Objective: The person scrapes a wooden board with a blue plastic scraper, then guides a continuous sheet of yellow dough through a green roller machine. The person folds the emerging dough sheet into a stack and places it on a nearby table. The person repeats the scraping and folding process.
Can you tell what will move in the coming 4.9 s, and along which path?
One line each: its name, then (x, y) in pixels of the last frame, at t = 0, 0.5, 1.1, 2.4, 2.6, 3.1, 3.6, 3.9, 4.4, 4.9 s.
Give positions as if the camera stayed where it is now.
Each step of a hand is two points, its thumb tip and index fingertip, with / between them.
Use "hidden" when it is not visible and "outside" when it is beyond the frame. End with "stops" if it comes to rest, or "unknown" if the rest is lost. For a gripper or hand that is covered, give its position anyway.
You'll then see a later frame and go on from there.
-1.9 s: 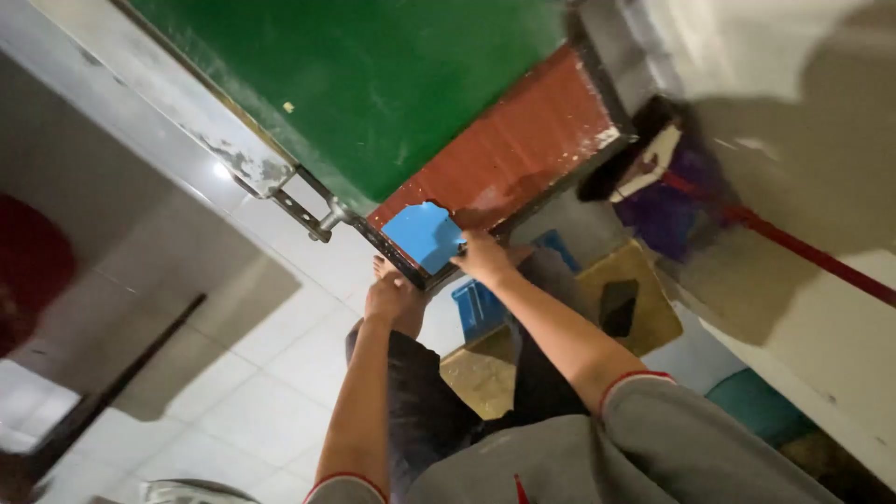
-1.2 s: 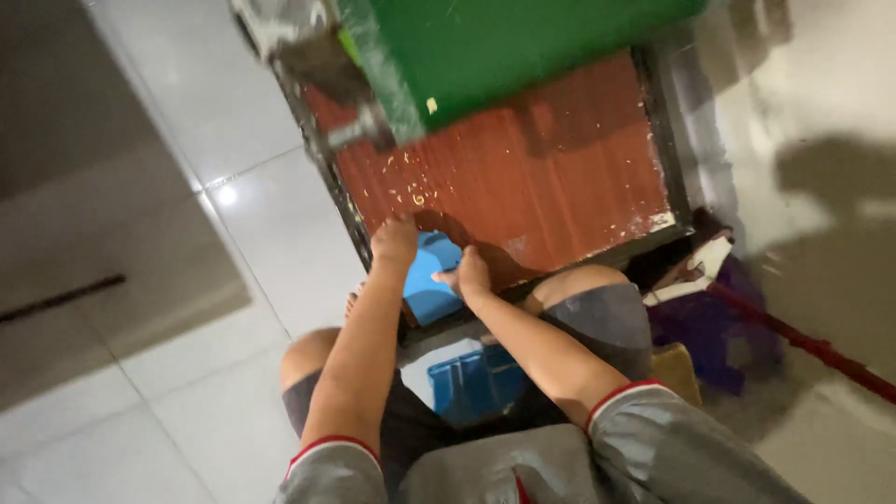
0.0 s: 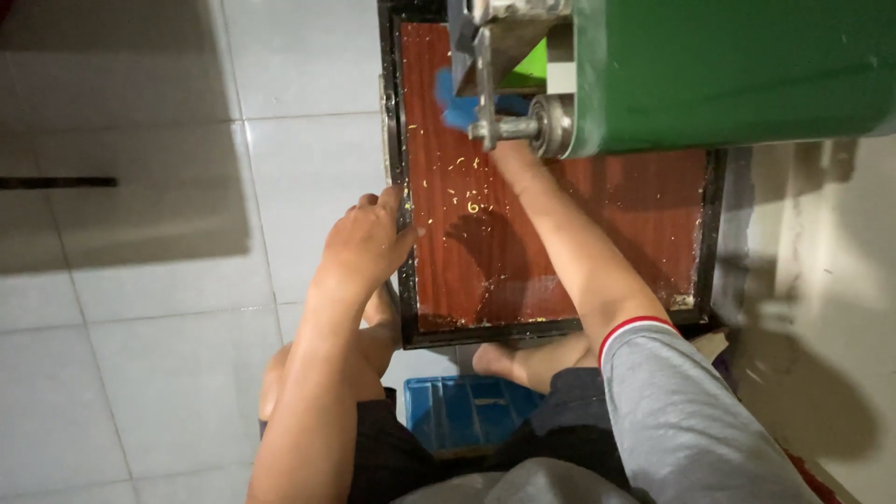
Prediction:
blue plastic scraper: (462, 102) (486, 230) (470, 237) (605, 181) (563, 199) (609, 180) (491, 221) (493, 275) (583, 264) (615, 237)
yellow dough sheet: hidden hidden hidden hidden hidden (641, 214) (641, 214) (641, 214) (712, 142) (608, 136)
small yellow dough scraps: (468, 193) (446, 262) hidden (458, 290) (458, 290) (458, 290) (458, 290) (450, 285) (487, 259) (487, 259)
left hand: (411, 238)/(393, 204) (403, 226)/(387, 196) (403, 230)/(383, 203) (398, 231)/(385, 194) (404, 233)/(387, 194) (398, 234)/(380, 195) (402, 230)/(385, 190) (407, 201)/(388, 181) (507, 140)/(532, 138) (462, 214)/(457, 214)
right hand: (493, 136)/(484, 127) (505, 228)/(490, 231) (490, 244)/(469, 237) (617, 225)/(622, 223) (571, 250)/(595, 231) (613, 218)/(636, 207) (513, 242)/(500, 218) (525, 302)/(501, 277) (607, 294)/(608, 300) (616, 278)/(618, 269)

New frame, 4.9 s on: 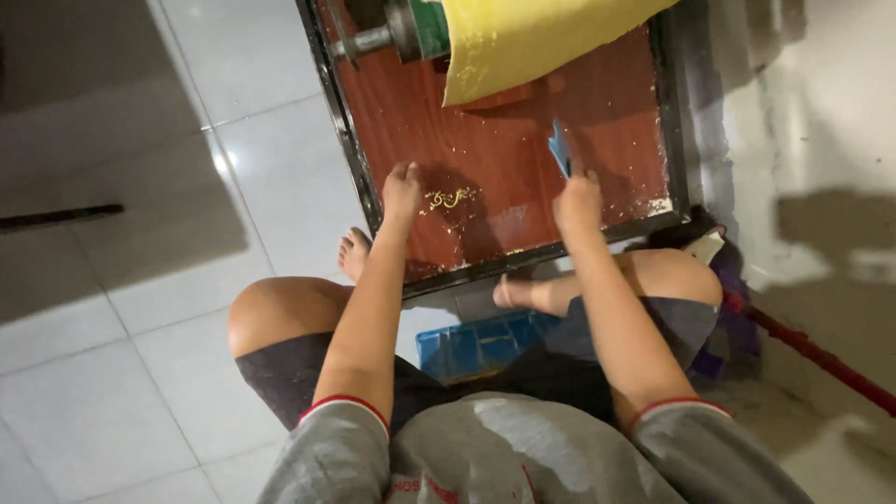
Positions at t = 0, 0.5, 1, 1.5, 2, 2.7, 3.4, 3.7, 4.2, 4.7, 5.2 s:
blue plastic scraper: (560, 148) (449, 215) (494, 216) (494, 208) (551, 204) (553, 219) (530, 138) (526, 119) (429, 229) stops
yellow dough sheet: (539, 39) (539, 39) (539, 39) (539, 39) (539, 39) (539, 39) (539, 39) (539, 39) (539, 39) (527, 15) (522, 53)
small yellow dough scraps: (449, 199) (449, 207) (448, 215) (469, 201) (531, 207) (542, 214) (510, 124) (490, 80) (490, 80) hidden hidden
left hand: (412, 162)/(412, 165) (433, 248)/(389, 194) (466, 241)/(440, 189) (470, 198)/(450, 167) (404, 157)/(400, 158) (404, 177)/(399, 170) (427, 164)/(410, 144) (423, 165)/(403, 145) (417, 158)/(399, 138) (453, 83)/(434, 49) (459, 153)/(436, 148)
right hand: (569, 188)/(571, 181) (461, 224)/(442, 211) (488, 230)/(504, 220) (482, 229)/(485, 208) (548, 241)/(553, 203) (552, 241)/(555, 224) (520, 138)/(532, 138) (517, 139)/(533, 127) (428, 231)/(456, 206) (618, 45)/outside (566, 127)/(577, 128)

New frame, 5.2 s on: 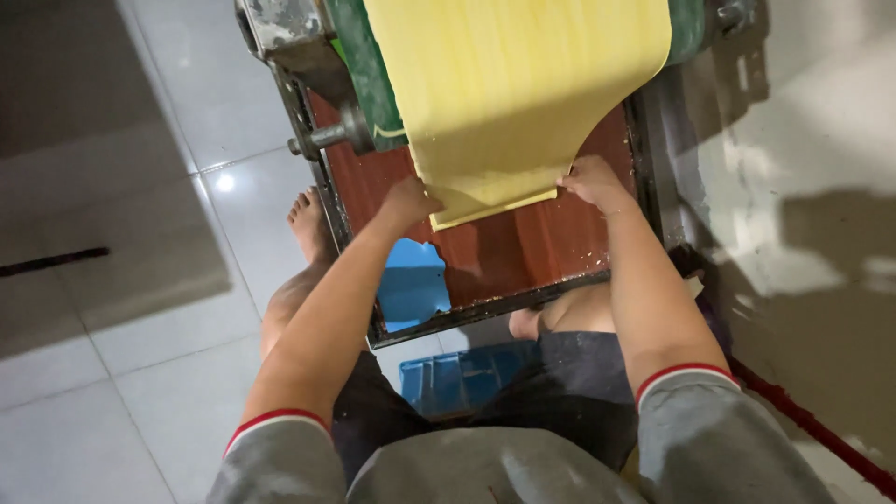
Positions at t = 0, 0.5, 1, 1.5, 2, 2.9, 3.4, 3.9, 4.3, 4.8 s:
yellow dough sheet: (511, 105) (504, 117) (496, 100) (500, 97) (505, 105) (468, 109) (454, 104) (457, 104) (470, 94) (480, 107)
left hand: (446, 211)/(425, 203) (449, 225)/(428, 221) (437, 214)/(412, 206) (450, 149)/(434, 131) (445, 168)/(439, 176) (458, 191)/(435, 176) (443, 211)/(432, 203) (454, 228)/(438, 209) (437, 166)/(433, 170) (456, 156)/(451, 153)
right hand: (553, 183)/(564, 183) (551, 200)/(557, 197) (551, 201)/(562, 203) (613, 112)/(660, 117) (582, 142)/(580, 122) (557, 173)/(573, 170) (555, 200)/(560, 178) (553, 209)/(555, 190) (576, 153)/(603, 119) (606, 128)/(611, 122)

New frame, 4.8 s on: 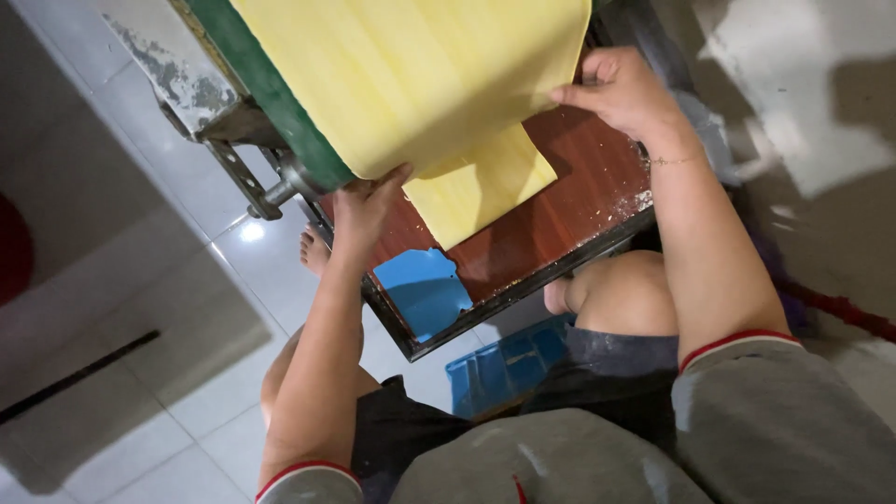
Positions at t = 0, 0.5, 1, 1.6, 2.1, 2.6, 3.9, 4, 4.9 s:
yellow dough sheet: (434, 105) (443, 120) (463, 126) (481, 118) (481, 112) (461, 107) (475, 120) stops
left hand: (408, 170)/(405, 168) (416, 183)/(400, 204) (451, 210)/(426, 214) (450, 230)/(434, 226) (447, 242)/(429, 224) (414, 179)/(372, 211) (458, 219)/(434, 227) (456, 225)/(431, 233) (451, 261)/(451, 257)
right hand: (551, 95)/(555, 86) (541, 122)/(527, 110) (540, 157)/(543, 148) (544, 180)/(549, 161) (546, 184)/(543, 159) (527, 109)/(579, 56) (536, 160)/(544, 153) (538, 166)/(552, 153) (548, 195)/(542, 164)

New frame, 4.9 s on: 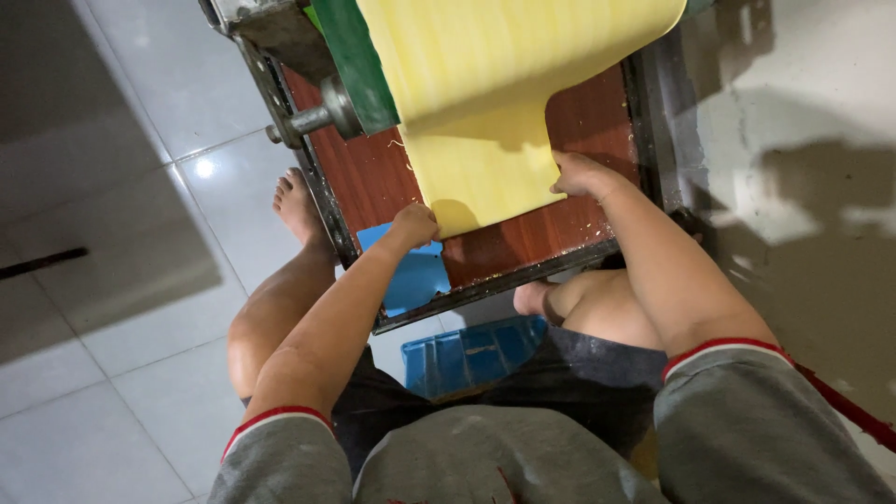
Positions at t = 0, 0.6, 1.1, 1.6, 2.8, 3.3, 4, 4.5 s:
yellow dough sheet: (497, 101) (498, 87) (505, 92) (506, 97) (507, 104) (502, 100) (516, 44) (537, 46)
left hand: (436, 239)/(436, 235) (452, 142)/(405, 91) (443, 136)/(438, 125) (448, 150)/(447, 147) (453, 215)/(438, 221) (436, 239)/(433, 249) (453, 170)/(402, 135) (461, 160)/(419, 170)
right hand: (550, 196)/(549, 165) (555, 107)/(583, 57) (581, 99)/(581, 83) (582, 108)/(596, 119) (555, 196)/(572, 192) (553, 193)/(569, 192) (554, 128)/(604, 134) (596, 113)/(599, 96)

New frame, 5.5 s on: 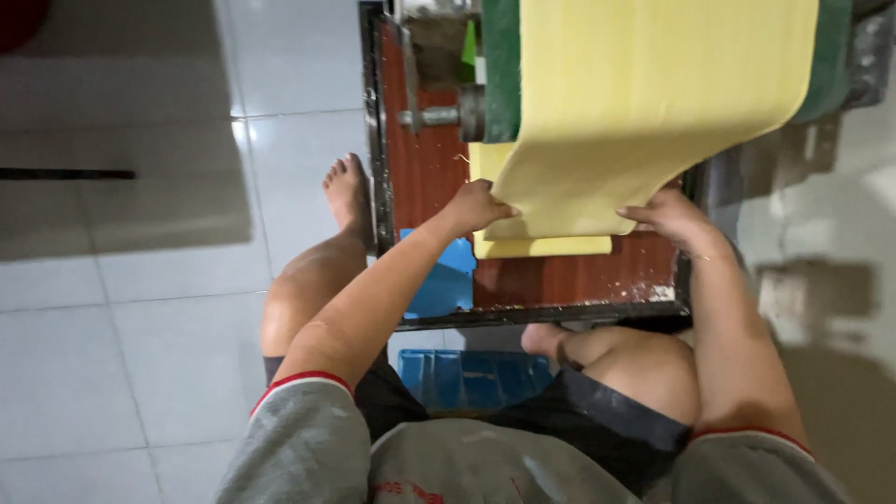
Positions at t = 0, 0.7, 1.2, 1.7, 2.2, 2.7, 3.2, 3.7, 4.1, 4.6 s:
yellow dough sheet: (623, 123) (612, 131) (610, 132) (602, 129) (604, 139) (591, 138) (580, 140) (571, 116) (563, 107) (557, 109)
left hand: (518, 214)/(499, 197) (493, 255)/(477, 257) (486, 253)/(477, 264) (511, 183)/(471, 142) (539, 168)/(537, 149) (527, 176)/(482, 188) (525, 221)/(497, 206) (551, 117)/(523, 137) (545, 84)/(543, 99) (570, 263)/(570, 277)
right hand: (622, 211)/(623, 201) (600, 238)/(604, 226) (599, 242)/(605, 235) (623, 191)/(656, 189) (690, 151)/(700, 144) (663, 171)/(662, 159) (622, 202)/(627, 202) (598, 222)/(623, 204) (609, 213)/(629, 190) (620, 209)/(637, 187)

